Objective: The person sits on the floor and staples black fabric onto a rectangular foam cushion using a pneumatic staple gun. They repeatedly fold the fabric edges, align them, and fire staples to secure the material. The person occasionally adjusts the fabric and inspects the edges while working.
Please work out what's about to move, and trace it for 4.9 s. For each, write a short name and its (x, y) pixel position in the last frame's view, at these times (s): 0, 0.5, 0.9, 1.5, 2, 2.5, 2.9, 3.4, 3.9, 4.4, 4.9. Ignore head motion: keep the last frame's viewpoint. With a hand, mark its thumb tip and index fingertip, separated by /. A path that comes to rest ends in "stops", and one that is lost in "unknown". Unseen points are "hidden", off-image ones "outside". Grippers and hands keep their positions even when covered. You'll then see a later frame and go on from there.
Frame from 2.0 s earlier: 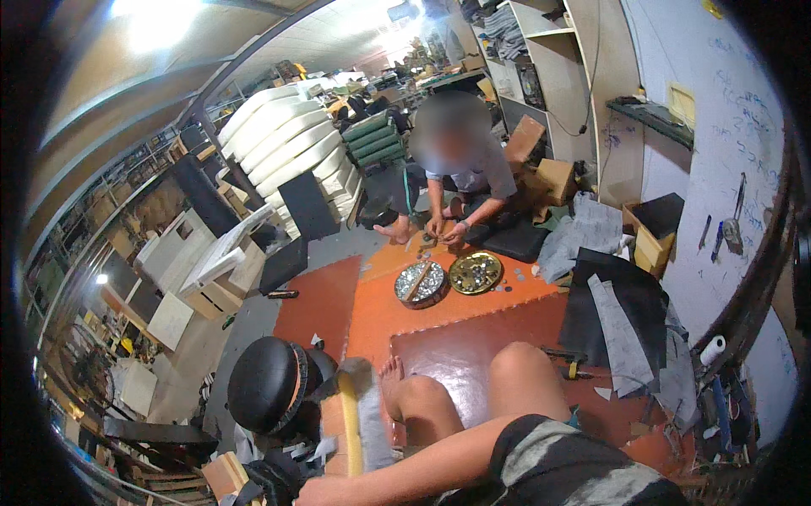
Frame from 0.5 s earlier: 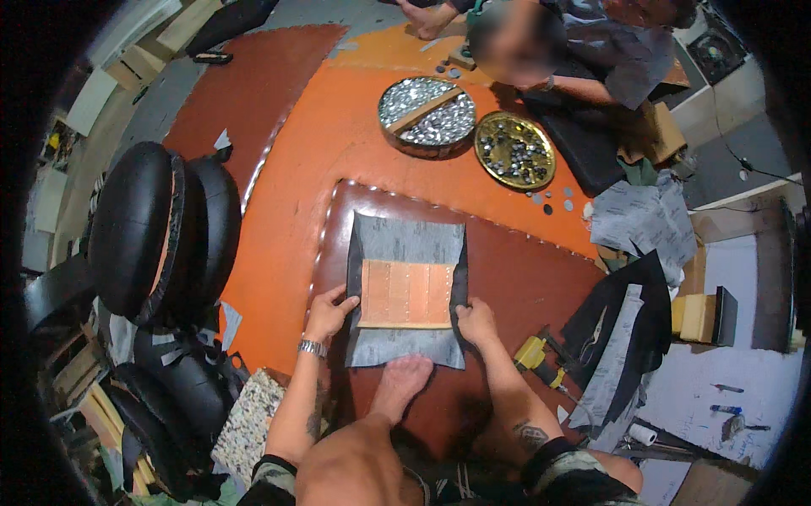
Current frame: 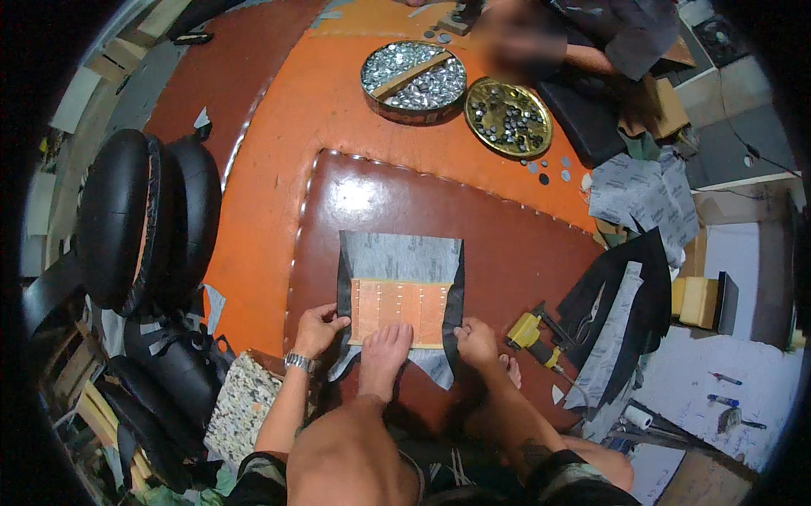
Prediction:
foam cushion board with black fabric cover: (400, 310) (399, 311) (394, 315) (384, 315) (393, 305) (398, 304) (397, 304) (381, 302) (386, 319) stops
left hand: (346, 322)/(339, 313) (347, 331)/(341, 331) (356, 356)/(347, 326) (353, 349)/(330, 336) (411, 258)/(405, 231) (420, 267)/(415, 250) (427, 257)/(420, 255) (414, 260)/(414, 262) (416, 287)/(410, 291) (421, 315)/(423, 307) (426, 337)/(431, 328)
right hand: (456, 330)/(461, 325) (455, 331)/(461, 333) (448, 337)/(451, 332) (442, 337)/(449, 322) (437, 306)/(446, 290) (436, 303)/(444, 289) (432, 303)/(440, 291) (409, 313)/(426, 292) (409, 321)/(421, 312) (424, 341)/(428, 327) (532, 351)/(549, 323)

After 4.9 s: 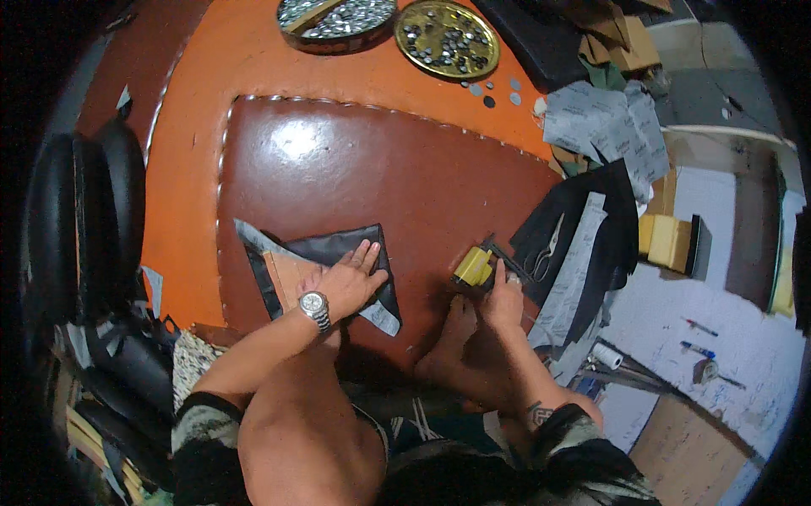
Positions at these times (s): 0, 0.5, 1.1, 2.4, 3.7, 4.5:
foam cushion board with black fabric cover: (322, 272) (327, 270) (311, 268) (325, 257) (329, 274) (339, 268)
yellow pneumatic staple gun: (487, 269) (444, 257) (408, 242) (435, 180) (435, 180) (441, 172)
left hand: (366, 282)/(372, 272) (376, 287)/(384, 280) (376, 283)/(379, 278) (289, 231)/(292, 220) (278, 240)/(285, 252) (297, 251)/(289, 228)
right hand: (487, 289)/(504, 257) (444, 280)/(450, 247) (412, 267)/(423, 253) (331, 192)/(335, 192) (292, 272)/(296, 269) (425, 203)/(450, 163)

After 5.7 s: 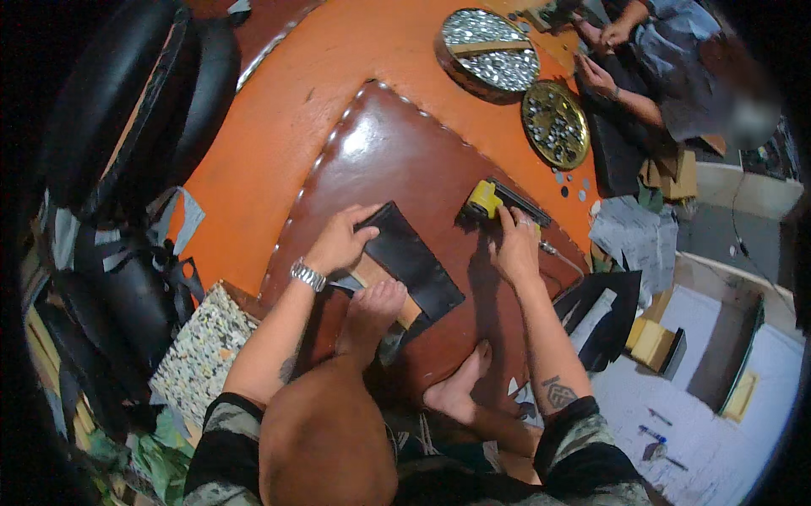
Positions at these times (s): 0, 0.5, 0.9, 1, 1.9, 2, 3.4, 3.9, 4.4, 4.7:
foam cushion board with black fabric cover: (395, 269) (394, 260) (390, 262) (390, 259) (388, 259) (386, 259) (393, 259) (389, 261) (392, 260) (387, 250)
yellow pneumatic staple gun: (501, 209) (498, 222) (498, 222) (498, 222) (498, 222) (498, 222) (462, 261) (455, 247) (438, 231) (505, 219)
left hand: (374, 232)/(380, 208) (367, 204)/(366, 186) (406, 255)/(395, 278) (414, 262)/(396, 285) (403, 272)/(366, 283) (403, 269)/(366, 277) (405, 239)/(381, 258) (393, 244)/(372, 260) (395, 241)/(372, 260) (399, 219)/(379, 244)
right hand: (495, 238)/(501, 207) (441, 296)/(449, 278) (424, 302)/(443, 266) (423, 304)/(445, 257) (434, 313)/(443, 265) (459, 282)/(471, 248) (469, 264)/(455, 251) (458, 240)/(447, 237) (450, 230)/(433, 215) (506, 243)/(507, 209)

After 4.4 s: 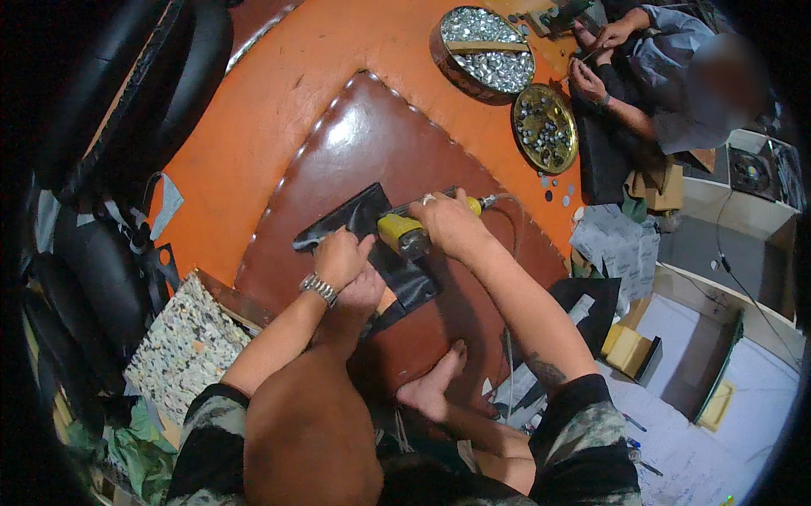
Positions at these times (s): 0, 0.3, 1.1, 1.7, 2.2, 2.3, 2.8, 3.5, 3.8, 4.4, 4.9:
foam cushion board with black fabric cover: (370, 256) (366, 244) (360, 240) (360, 240) (361, 240) (360, 239) (358, 236) (360, 238) (354, 237) (354, 239) (363, 188)
yellow pneumatic staple gun: (418, 228) (488, 220) (486, 237) (487, 235) (474, 258) (467, 275) (447, 267) (506, 262) (500, 275) stops
left hand: (374, 236)/(350, 254) (380, 214)/(358, 238) (407, 274)/(379, 296) (406, 276)/(374, 293) (408, 277)/(382, 300) (408, 272)/(385, 297) (409, 277)/(383, 301) (401, 283)/(379, 304) (390, 296)/(377, 305) (368, 288)/(370, 300) (292, 194)/(300, 190)
right hand: (431, 228)/(414, 211) (487, 244)/(490, 210) (414, 294)/(420, 250) (489, 254)/(489, 221) (484, 277)/(469, 247) (481, 288)/(462, 260) (461, 281)/(447, 258) (496, 281)/(504, 255) (403, 239)/(431, 225) (392, 239)/(397, 221) (353, 255)/(351, 251)

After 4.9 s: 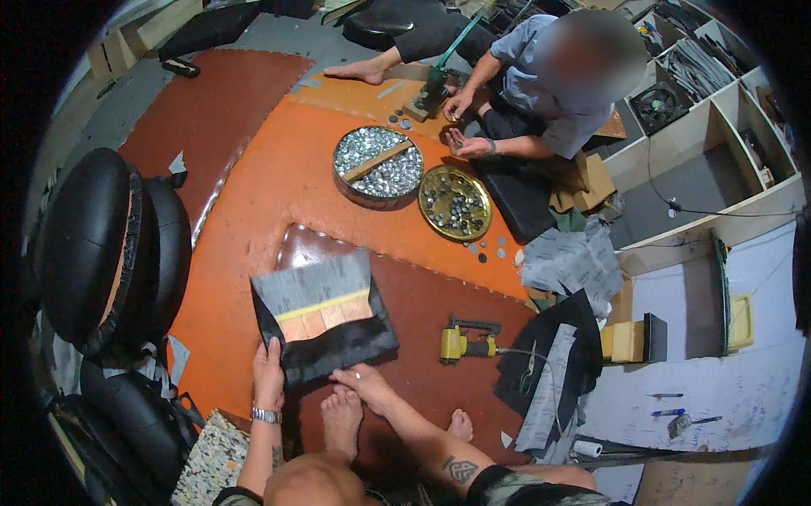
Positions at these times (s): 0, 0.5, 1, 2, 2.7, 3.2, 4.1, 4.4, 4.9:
foam cushion board with black fabric cover: (323, 318) (319, 338) stops
left hand: (272, 337)/(278, 333) (282, 368)/(270, 346) (343, 401)/(339, 394) (345, 428)/(336, 415) (346, 425)/(338, 408) (344, 425)/(338, 412) (347, 423)/(345, 402) stops
right hand: (336, 371)/(335, 369) (368, 337)/(377, 331) (380, 427)/(400, 375) unknown

